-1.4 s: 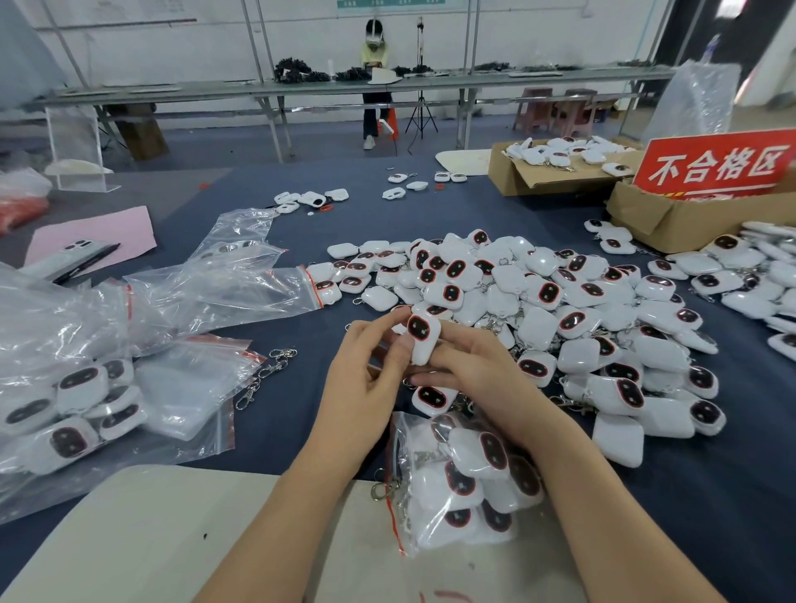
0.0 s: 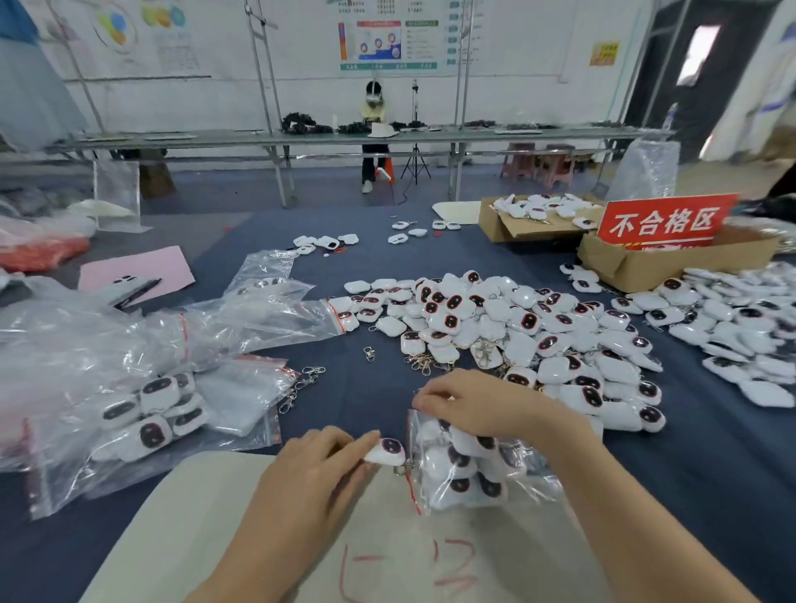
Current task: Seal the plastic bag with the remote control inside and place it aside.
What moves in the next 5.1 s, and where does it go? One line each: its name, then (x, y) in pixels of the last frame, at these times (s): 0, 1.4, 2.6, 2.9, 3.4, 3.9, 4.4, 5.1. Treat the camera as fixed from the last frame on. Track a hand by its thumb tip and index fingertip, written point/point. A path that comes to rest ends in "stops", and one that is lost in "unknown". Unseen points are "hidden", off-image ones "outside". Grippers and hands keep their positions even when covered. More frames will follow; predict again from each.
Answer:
clear zip bag full of white remotes: (470, 465) (501, 409) (457, 480) (454, 477) (456, 480) (456, 481) (457, 485) (456, 491)
left hand: (371, 464)/(379, 437) (437, 372)/(455, 395) (404, 403)/(412, 421) (404, 401)/(413, 407) (393, 398)/(398, 417) (401, 403)/(410, 421) (411, 405)/(423, 408) (427, 412)/(437, 410)
right hand: (414, 397)/(415, 414) (548, 305)/(530, 329) (503, 375)/(472, 396) (452, 391)/(439, 407) (449, 394)/(436, 413) (448, 393)/(439, 412) (447, 395)/(435, 414) (434, 411)/(425, 415)

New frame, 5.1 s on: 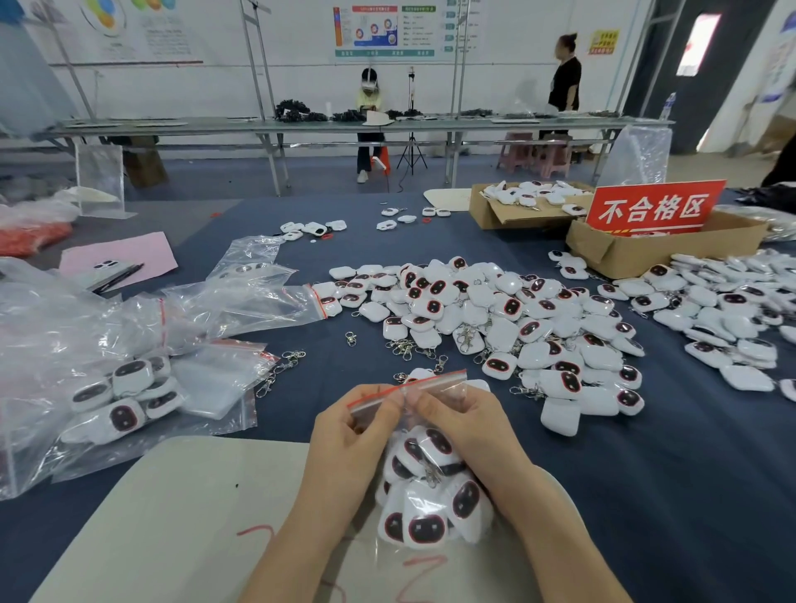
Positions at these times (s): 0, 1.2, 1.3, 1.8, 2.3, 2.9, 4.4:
clear zip bag full of white remotes: (427, 471) (427, 471) (427, 471) (425, 470) (424, 470) (427, 482) (451, 442)
left hand: (399, 393)/(409, 391) (393, 391)/(401, 389) (392, 389)/(400, 389) (389, 388)/(396, 387) (381, 388)/(386, 390) (434, 377)/(428, 381) (297, 449)/(304, 458)
right hand: (407, 392)/(398, 397) (428, 376)/(415, 395) (429, 375)/(415, 390) (438, 370)/(422, 384) (446, 368)/(426, 382) (433, 375)/(429, 385) (479, 359)/(460, 372)

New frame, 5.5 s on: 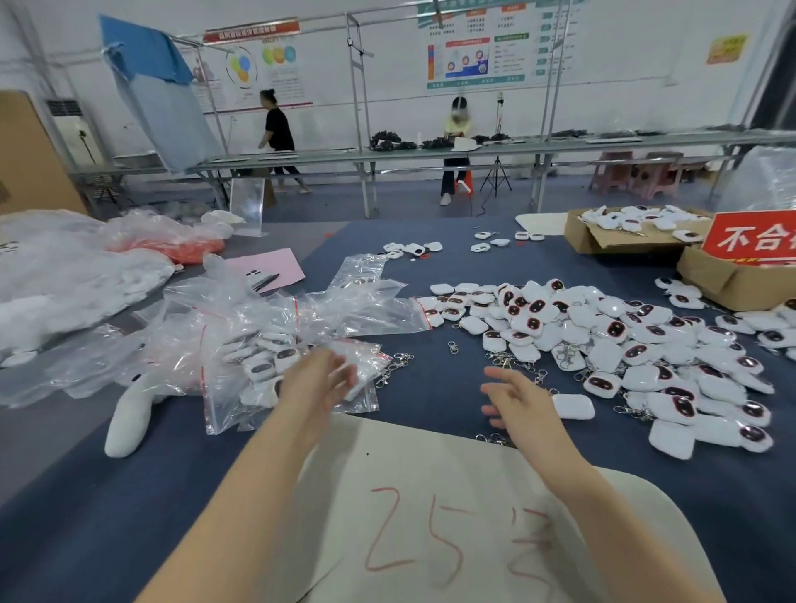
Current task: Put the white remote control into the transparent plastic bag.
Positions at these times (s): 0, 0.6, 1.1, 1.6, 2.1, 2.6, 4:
clear zip bag with red seal: (383, 316) (377, 316) (465, 299) (515, 376) (560, 447) (615, 424) (654, 526)
white keychain remote: hidden hidden hidden hidden hidden (544, 407) (527, 390)
left hand: (337, 353)/(339, 353) (358, 322)/(353, 318) (411, 338)/(428, 293) (480, 349)/(500, 377) (565, 404)/(566, 424) (572, 444)/(564, 469) (530, 391)/(509, 377)
right hand: (491, 387)/(481, 371) (513, 389)/(491, 378) (526, 351)/(510, 348) (570, 381)/(553, 371) (655, 402)/(625, 407) (721, 444)/(705, 432) (568, 363)/(550, 354)

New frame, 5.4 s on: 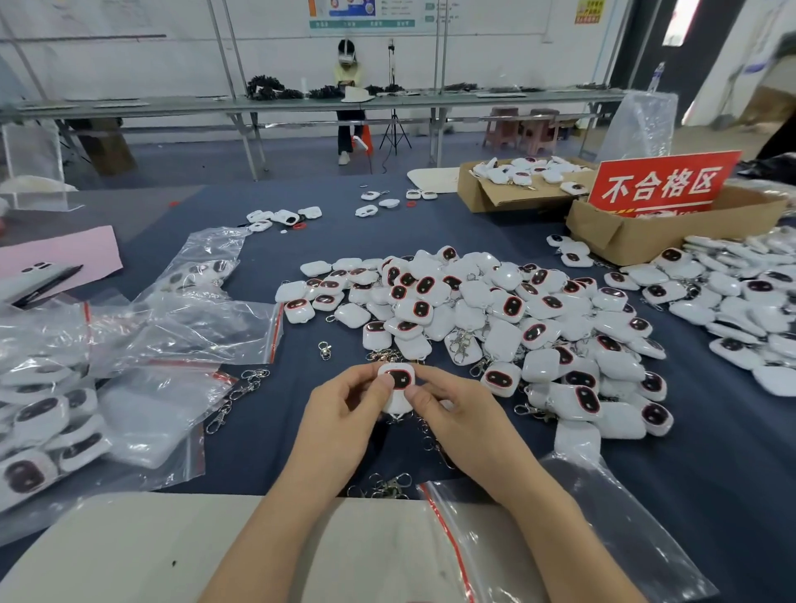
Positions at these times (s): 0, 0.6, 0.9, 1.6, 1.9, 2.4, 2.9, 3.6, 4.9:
left hand: (389, 373)/(400, 367) (392, 376)/(403, 367) (396, 379)/(407, 367) (404, 393)/(407, 366) (390, 373)/(403, 362) (392, 375)/(405, 367) (394, 374)/(405, 365) (395, 399)/(407, 385) (388, 380)/(397, 394)
right hand: (406, 384)/(388, 364) (415, 379)/(400, 380) (415, 378)/(407, 388) (413, 374)/(391, 364) (413, 372)/(396, 361) (410, 380)/(399, 362) (415, 369)/(405, 363) (410, 391)/(398, 376) (415, 393)/(412, 388)

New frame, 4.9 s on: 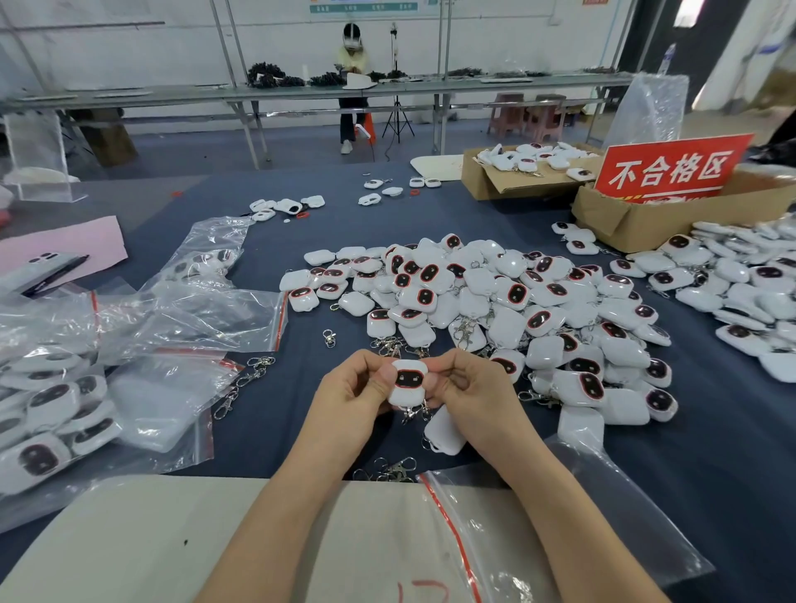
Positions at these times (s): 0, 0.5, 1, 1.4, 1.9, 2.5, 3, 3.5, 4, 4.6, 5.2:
clear zip bag with red seal: (560, 526) (560, 526) (560, 526) (560, 526) (560, 526) (560, 526) (560, 526) (535, 550) (546, 554) (522, 526) (522, 526)
white keychain remote: (408, 383) (412, 367) (398, 365) (400, 370) (414, 366) (422, 373) (357, 352) (415, 498) (458, 523) (513, 557) (513, 557)
white keychain remote: (444, 431) (444, 431) (444, 431) (444, 431) (444, 431) (444, 431) (444, 431) (444, 431) (444, 431) (444, 431) (416, 369)
left hand: (392, 367)/(401, 380) (420, 369)/(409, 364) (404, 364)/(395, 352) (393, 363)/(394, 355) (409, 358)/(415, 351) (415, 363)/(421, 345) (357, 353)/(379, 369) (424, 550)/(428, 490) (468, 575)/(483, 561) (395, 455)/(403, 426) (396, 367)/(422, 362)
right hand: (419, 379)/(416, 374) (423, 362)/(405, 345) (397, 384)/(394, 344) (402, 374)/(400, 350) (425, 364)/(413, 341) (427, 360)/(411, 346) (454, 386)/(397, 411) (465, 456)/(437, 497) (476, 444)/(445, 475) (486, 398)/(443, 389) (425, 348)/(407, 352)

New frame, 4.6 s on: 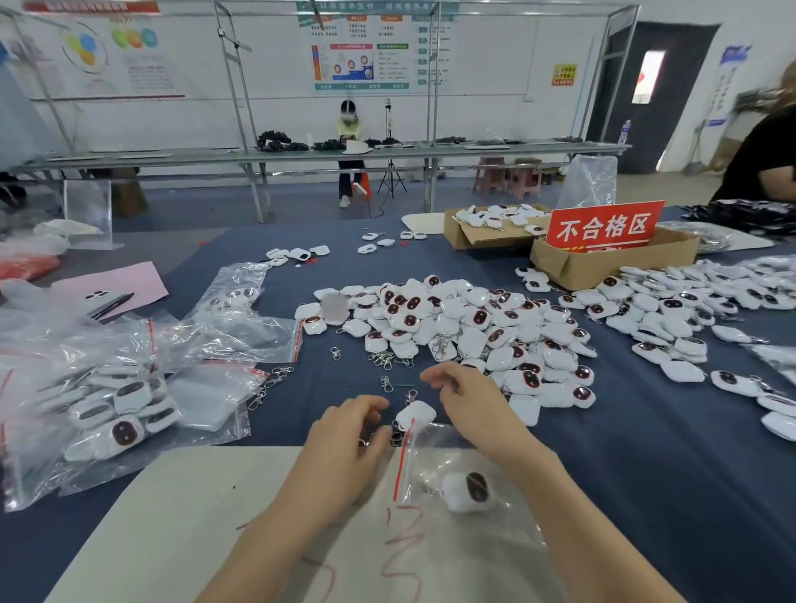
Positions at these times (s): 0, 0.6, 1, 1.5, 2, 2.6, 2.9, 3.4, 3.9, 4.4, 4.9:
white keychain remote: (415, 416) (401, 369) (392, 374) (392, 375) (392, 371) (399, 366) (390, 365) stops
left hand: (386, 426)/(392, 406) (387, 368)/(406, 365) (383, 364)/(399, 363) (385, 366)/(401, 364) (391, 380)/(404, 360) (393, 364)/(402, 345) (399, 369)/(390, 349) (395, 363)/(393, 349) (382, 362)/(384, 363) (392, 352)/(392, 340) (379, 355)/(385, 356)
right hand: (451, 387)/(421, 380) (408, 354)/(395, 356) (398, 367)/(386, 350) (398, 366)/(387, 352) (398, 364)/(389, 350) (408, 361)/(401, 347) (401, 359)/(390, 350) (404, 358)/(401, 357) (397, 368)/(396, 360) (402, 359)/(396, 344) (404, 361)/(388, 351)

